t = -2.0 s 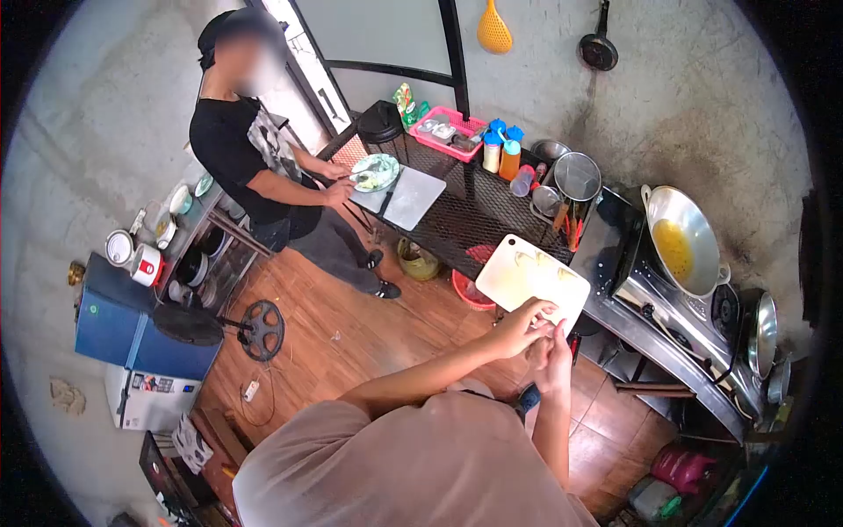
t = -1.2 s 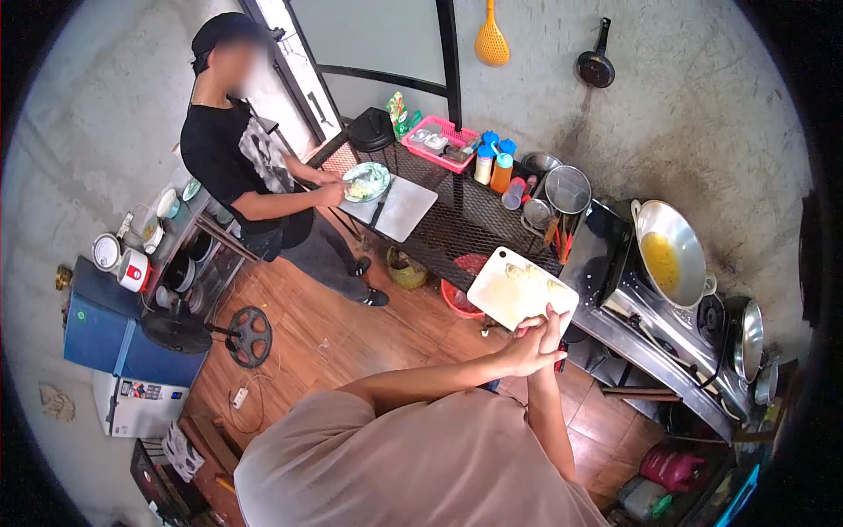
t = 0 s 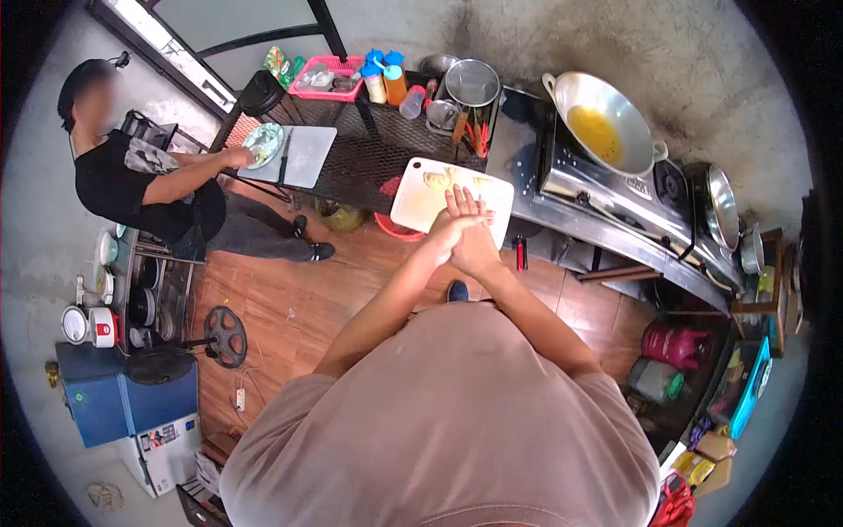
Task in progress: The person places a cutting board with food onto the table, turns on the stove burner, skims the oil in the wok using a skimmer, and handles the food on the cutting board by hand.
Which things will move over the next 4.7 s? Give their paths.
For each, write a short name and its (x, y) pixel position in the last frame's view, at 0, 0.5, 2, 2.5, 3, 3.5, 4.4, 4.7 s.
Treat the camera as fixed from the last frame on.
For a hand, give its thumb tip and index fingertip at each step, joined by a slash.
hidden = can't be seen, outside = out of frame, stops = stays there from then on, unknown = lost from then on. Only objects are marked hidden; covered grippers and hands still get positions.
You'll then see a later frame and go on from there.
left hand: (479, 214)/(484, 204) (448, 250)/(453, 236) (462, 308)/(459, 315) (451, 435)/(455, 435) (422, 514)/(430, 517) outside outside (412, 518)/(418, 517)
right hand: (444, 233)/(452, 196) (417, 276)/(424, 236) (461, 316)/(466, 317) (446, 451)/(455, 454) (422, 525)/outside outside outside outside/(415, 525)

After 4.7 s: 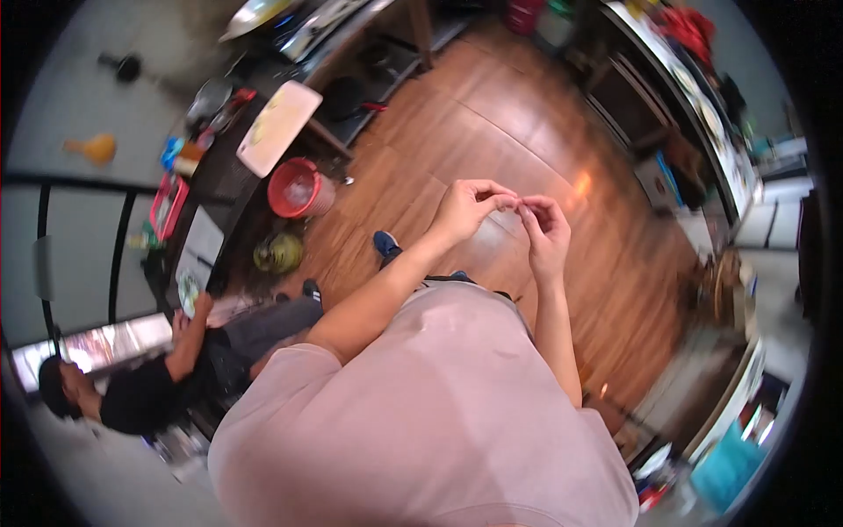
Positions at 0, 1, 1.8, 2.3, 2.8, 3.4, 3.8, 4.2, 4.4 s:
left hand: (507, 198)/(512, 195) (281, 154)/(288, 158) (298, 75)/(305, 81) (265, 34)/(292, 34) (272, 63)/(259, 67) (239, 103)/(264, 92) (274, 116)/(278, 113) (245, 141)/(244, 139) (240, 145)/(240, 144)
right hand: (523, 209)/(523, 200) (305, 154)/(277, 150) (339, 53)/(336, 55) (300, 46)/(301, 52) (270, 63)/(268, 84) (245, 97)/(244, 101) (288, 87)/(288, 88) (279, 97)/(281, 100) (277, 111)/(280, 114)

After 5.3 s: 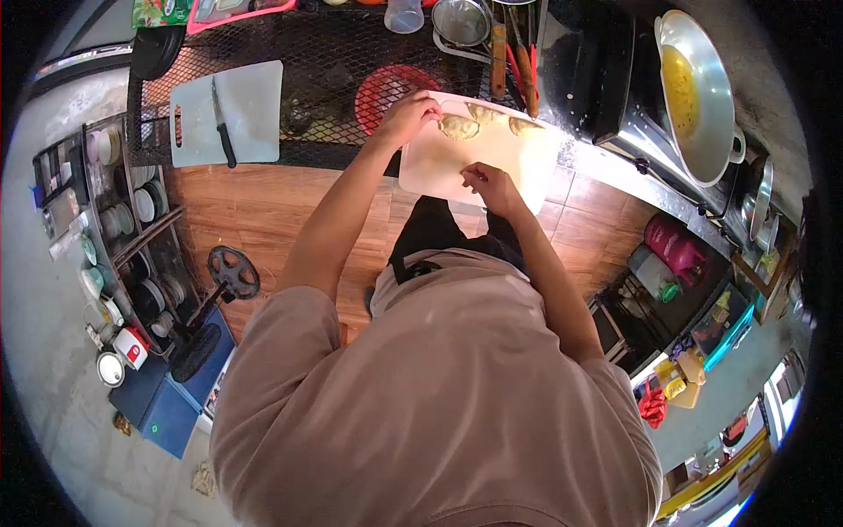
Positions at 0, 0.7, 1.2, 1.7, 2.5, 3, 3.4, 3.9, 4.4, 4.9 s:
tiny pinch of dough: hidden hidden hidden hidden hidden (431, 124) (478, 173) (520, 190) (617, 203) (734, 161)
left hand: (437, 117)/(437, 112) (434, 114)/(437, 108) (436, 116)/(437, 111) (434, 118)/(435, 110) (420, 118)/(424, 109) (431, 125)/(435, 114) (471, 170)/(474, 174) (492, 182)/(501, 185) (504, 150)/(512, 155) (545, 174)/(549, 170)
right hand: (466, 174)/(465, 174) (442, 155)/(448, 116) (447, 152)/(448, 120) (442, 150)/(444, 117) (444, 156)/(448, 126) (466, 176)/(474, 166) (490, 191)/(489, 170) (527, 191)/(525, 189) (627, 207)/(623, 197) (737, 167)/(736, 159)

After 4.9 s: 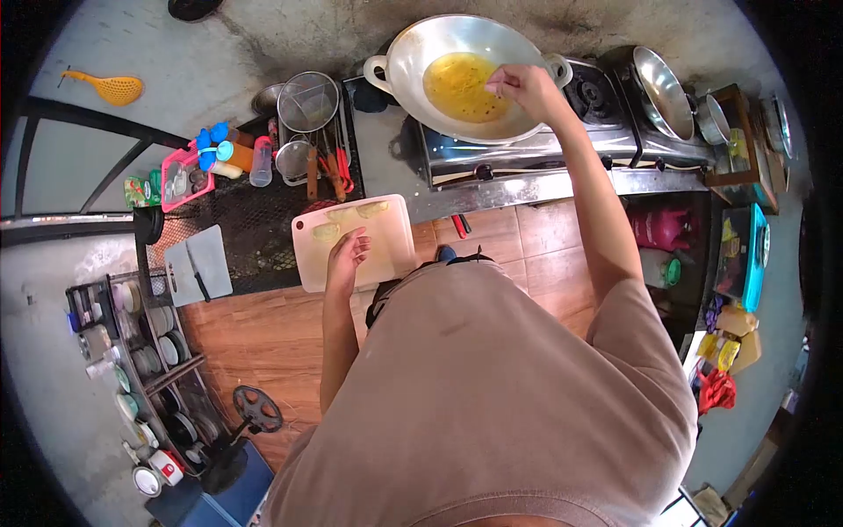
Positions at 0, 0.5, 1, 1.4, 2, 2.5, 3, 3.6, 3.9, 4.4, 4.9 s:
left hand: (353, 234)/(364, 230) (362, 248)/(370, 240) (363, 248)/(362, 259) (303, 253)/(302, 242) (309, 225)/(305, 218) (325, 266)/(328, 269) (353, 264)/(355, 277) (378, 279)/(388, 273) (340, 275)/(375, 265) (286, 345)/(305, 313) (303, 356)/(342, 345)
right hand: (492, 88)/(493, 83) (518, 48)/(513, 40) (425, 263)/(422, 261) (375, 310)/(378, 306) (380, 352)/(382, 347) (402, 311)/(406, 310) (433, 284)/(437, 284) (428, 289)/(426, 285) (349, 319)/(341, 294) (309, 321)/(302, 301) (325, 348)/(323, 327)

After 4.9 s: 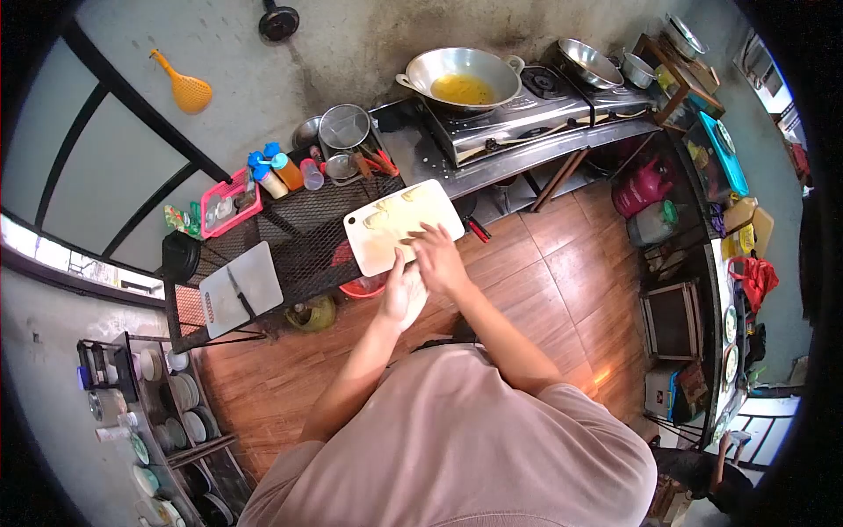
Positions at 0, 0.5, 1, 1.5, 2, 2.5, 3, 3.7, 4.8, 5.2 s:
small metal mesh skimmer: (341, 166) (341, 166) (341, 166) (341, 166) (341, 166) (341, 166) (341, 166) (381, 143) (472, 73) (460, 82)
left hand: (399, 250)/(431, 247) (442, 231)/(434, 244) (492, 187)/(491, 185) (491, 160)/(496, 159) (486, 158)/(491, 167) (449, 168)/(458, 174) (350, 190)/(356, 188) (324, 182)/(331, 182) (375, 166)/(380, 165) (375, 171)/(378, 169)
right hand: (417, 248)/(410, 235) (494, 241)/(489, 240) (523, 187)/(518, 190) (510, 165)/(502, 171) (512, 161)/(504, 165) (490, 168)/(483, 174) (359, 173)/(361, 158) (392, 96)/(391, 108) (471, 46)/(473, 46) (466, 50)/(470, 51)

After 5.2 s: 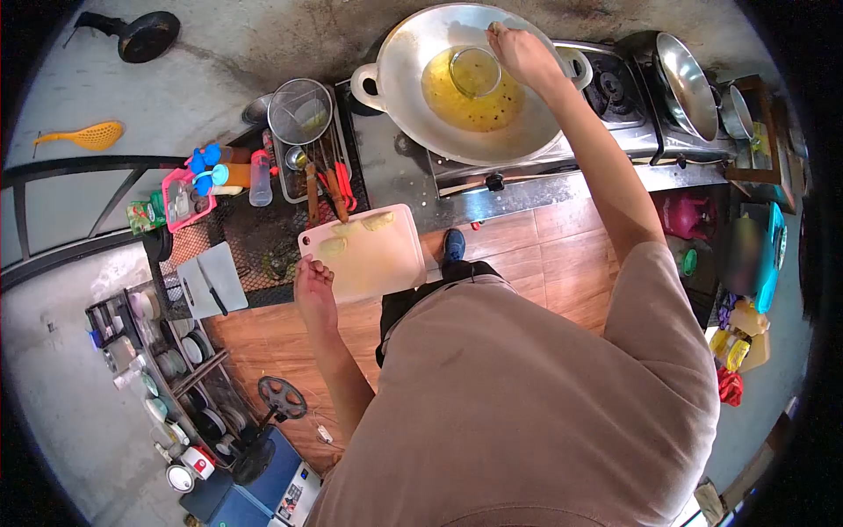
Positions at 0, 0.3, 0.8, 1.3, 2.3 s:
small metal mesh skimmer: (474, 71) (455, 82) (470, 25) (487, 87) (514, 79)
right hand: (490, 37)/(499, 37) (501, 38)/(502, 48) outside (559, 50)/(550, 60) (566, 66)/(567, 71)

